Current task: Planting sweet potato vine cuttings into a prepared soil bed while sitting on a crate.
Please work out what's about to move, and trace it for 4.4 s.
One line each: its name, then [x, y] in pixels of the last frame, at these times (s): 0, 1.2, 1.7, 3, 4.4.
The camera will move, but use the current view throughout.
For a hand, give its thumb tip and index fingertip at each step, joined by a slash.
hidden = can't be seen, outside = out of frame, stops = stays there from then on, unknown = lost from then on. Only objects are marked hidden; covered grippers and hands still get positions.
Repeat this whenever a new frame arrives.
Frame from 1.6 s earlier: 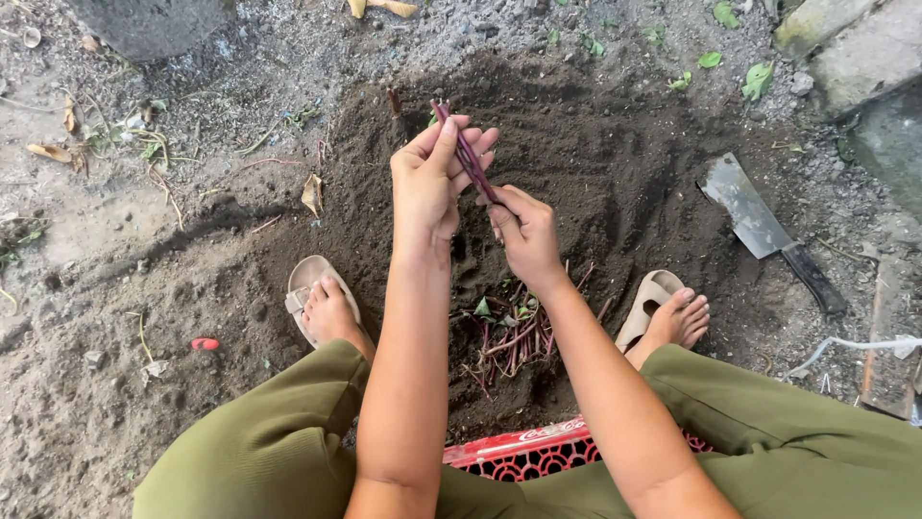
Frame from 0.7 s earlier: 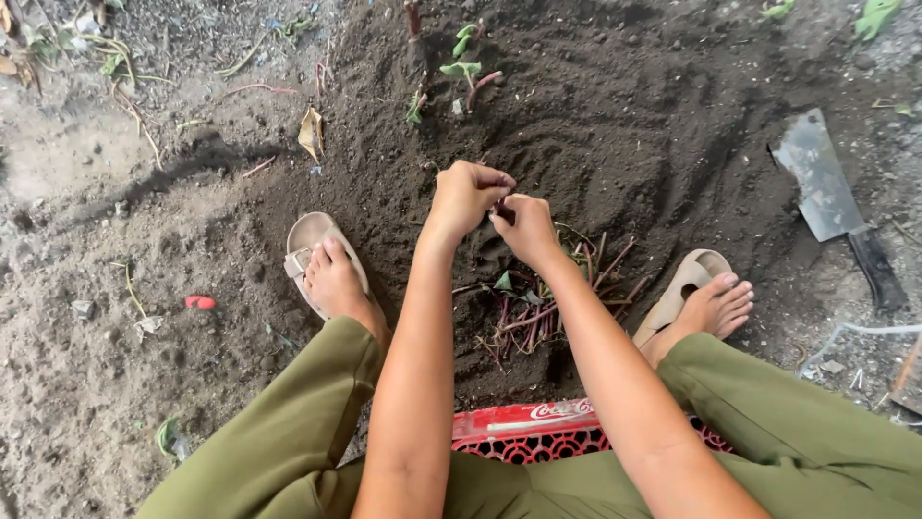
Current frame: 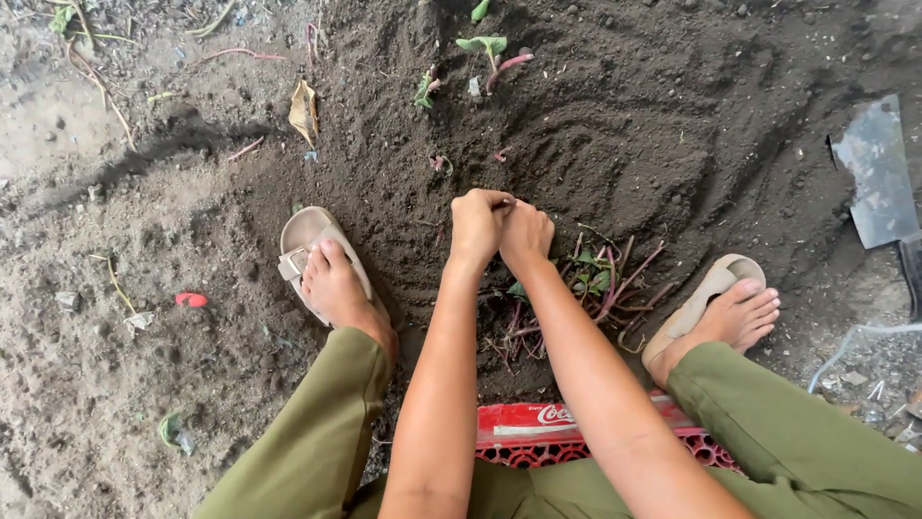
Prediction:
left hand: [505, 208]/[513, 200] [489, 219]/[499, 203] [475, 211]/[477, 212] [559, 252]/[561, 242] [560, 233]/[552, 205]
right hand: [508, 214]/[506, 224] [547, 201]/[521, 199] [544, 249]/[534, 189] [583, 218]/[587, 220] [557, 64]/[551, 42]

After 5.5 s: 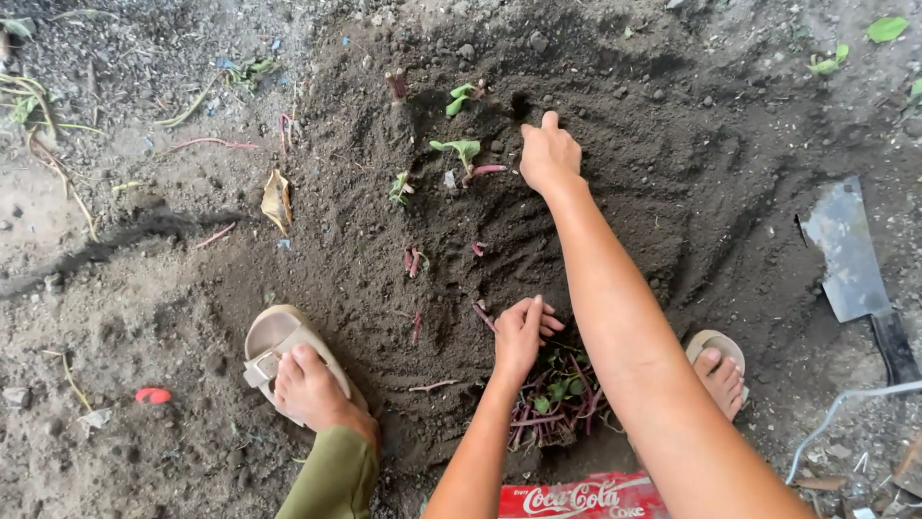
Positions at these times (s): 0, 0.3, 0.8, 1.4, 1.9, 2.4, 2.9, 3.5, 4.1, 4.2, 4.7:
green vine cutting: hidden hidden hidden hidden hidden hidden [603, 364] [633, 356] [592, 329] [594, 326] [629, 322]
left hand: [538, 298]/[555, 315] [542, 301]/[553, 306] [564, 311]/[567, 311] [568, 322]/[567, 318] [556, 326]/[547, 335] [579, 381]/[569, 358] [559, 393]/[548, 373] [586, 397]/[585, 376] [598, 381]/[590, 362] [600, 382]/[592, 362] [635, 387]/[624, 361]
right hand: [533, 153]/[524, 134] [533, 144]/[523, 118] [527, 144]/[520, 130] [525, 130]/[563, 115] [635, 238]/[636, 250] [596, 391]/[610, 393] [605, 393]/[604, 381] [620, 378]/[620, 366] [575, 396]/[582, 400] [592, 391]/[597, 395] [661, 391]/[655, 380]

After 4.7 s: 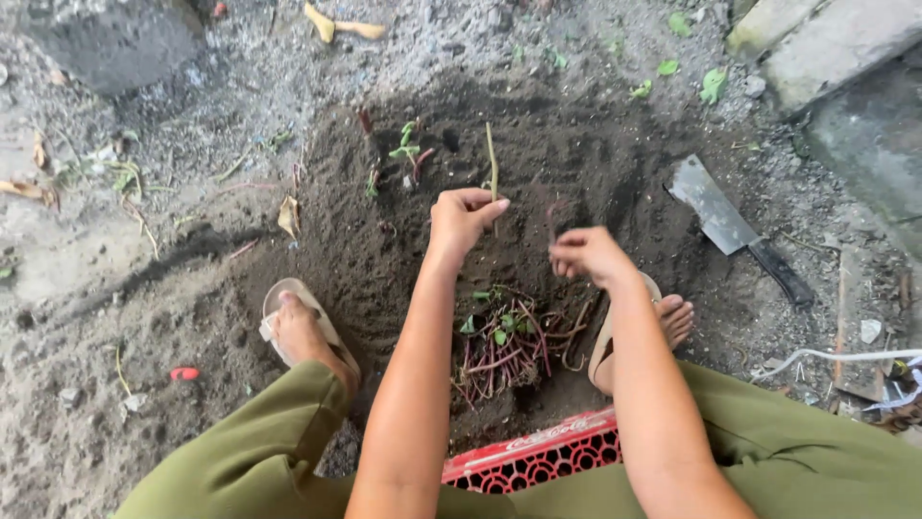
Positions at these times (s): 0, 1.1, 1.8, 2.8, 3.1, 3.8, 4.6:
green vine cutting: [493, 170] [485, 152] [492, 151] [490, 156] [510, 144] [490, 151] [464, 179]
forked purple vine cutting: [553, 231] [495, 152] [501, 148] [481, 142] [471, 138] [480, 144] [459, 172]
left hand: [506, 207]/[500, 200] [505, 191]/[491, 182] [498, 189]/[489, 178] [496, 185]/[490, 172] [483, 184]/[473, 180] [494, 188]/[471, 187] [454, 150]/[453, 137]
right hand: [553, 253]/[549, 250] [497, 198]/[501, 191] [492, 202]/[497, 192] [495, 199]/[495, 190] [504, 192]/[512, 187] [492, 198]/[502, 200] [476, 223]/[483, 218]

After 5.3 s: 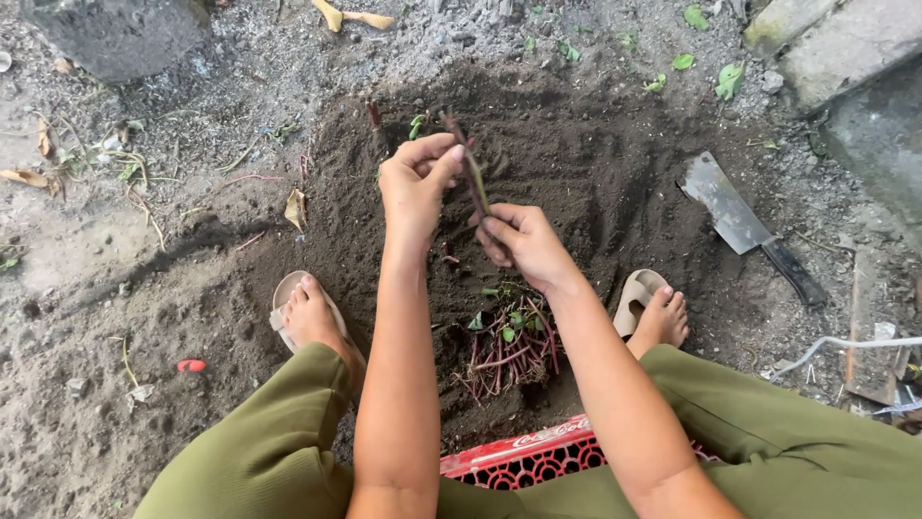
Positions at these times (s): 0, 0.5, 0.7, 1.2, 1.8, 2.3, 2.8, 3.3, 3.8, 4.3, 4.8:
green vine cutting: [474, 176] [502, 157] [507, 156] [489, 166] [492, 159] [471, 165] [470, 166] [467, 159] [473, 157] [468, 175] [464, 181]
forked purple vine cutting: [470, 170] [495, 153] [500, 152] [482, 158] [479, 160] [472, 153] [497, 155] [494, 155] [489, 161] [468, 166] [462, 168]
left hand: [462, 150]/[452, 137] [446, 184]/[428, 189] [463, 215]/[482, 185] [487, 170]/[482, 152] [495, 171]/[491, 157] [481, 172]/[475, 162] [483, 174]/[477, 164] [480, 180]/[455, 174] [484, 184]/[460, 175] [484, 168]/[476, 154] [474, 168]/[468, 155]
right hand: [485, 222]/[474, 219] [504, 205]/[494, 203] [507, 201]/[496, 201] [494, 211]/[485, 210] [488, 211]/[485, 207] [484, 211]/[488, 196] [501, 202]/[498, 196] [494, 208]/[496, 202] [487, 216]/[488, 206] [481, 220]/[470, 218] [504, 245]/[496, 212]

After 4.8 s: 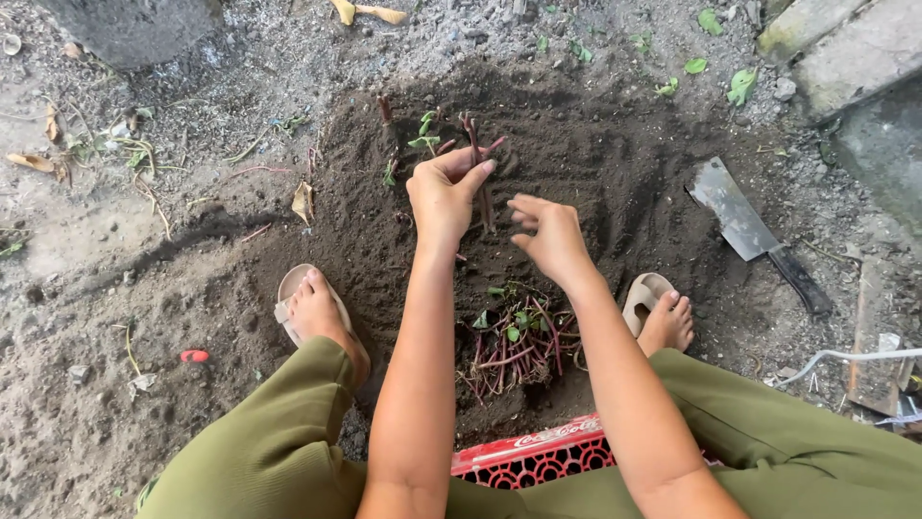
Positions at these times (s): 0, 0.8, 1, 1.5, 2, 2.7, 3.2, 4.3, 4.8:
green vine cutting: [481, 176] [482, 171] [484, 170] [482, 170] [485, 171] [477, 171] [467, 173] [474, 193] [476, 195]
forked purple vine cutting: [480, 163] [509, 155] [495, 161] [490, 170] [492, 171] [484, 174] [475, 175] [486, 184] [485, 187]
left hand: [492, 163]/[486, 150] [493, 160]/[485, 147] [496, 159]/[487, 146] [490, 155]/[481, 144] [499, 148]/[490, 138] [482, 141]/[475, 136] [475, 142]/[473, 140] [474, 160]/[473, 148] [483, 167]/[477, 154]
right hand: [516, 242]/[510, 208] [509, 208]/[501, 197] [499, 211]/[494, 200] [492, 223]/[488, 211] [494, 227]/[495, 218] [489, 220]/[480, 225] [487, 223]/[478, 228] [499, 229]/[488, 234] [488, 237]/[478, 241]

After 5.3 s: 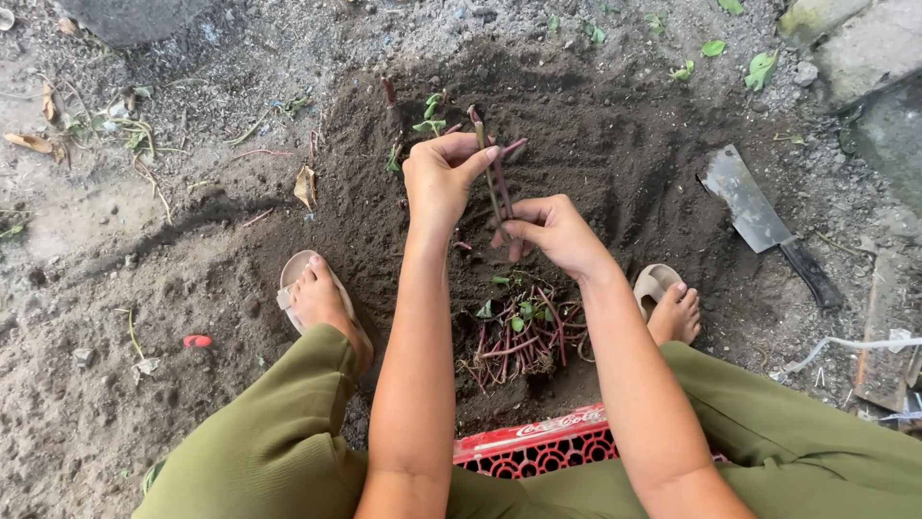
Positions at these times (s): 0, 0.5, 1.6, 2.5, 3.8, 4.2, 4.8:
green vine cutting: [490, 177] [509, 162] [544, 151] [533, 47] [513, 93] [507, 83] hidden
forked purple vine cutting: [498, 170] [516, 161] [529, 132] [513, 28] [505, 78] [503, 64] [499, 86]
left hand: [498, 153]/[492, 136] [517, 157]/[508, 136] [556, 146]/[549, 138] [516, 49]/[500, 56] [519, 85]/[520, 66] [507, 81]/[507, 76] [478, 91]/[482, 95]
right hand: [501, 227]/[491, 219] [512, 197]/[504, 190] [535, 179]/[520, 169] [529, 77]/[522, 71] [505, 138]/[500, 135] [503, 115]/[507, 102] [493, 109]/[501, 112]

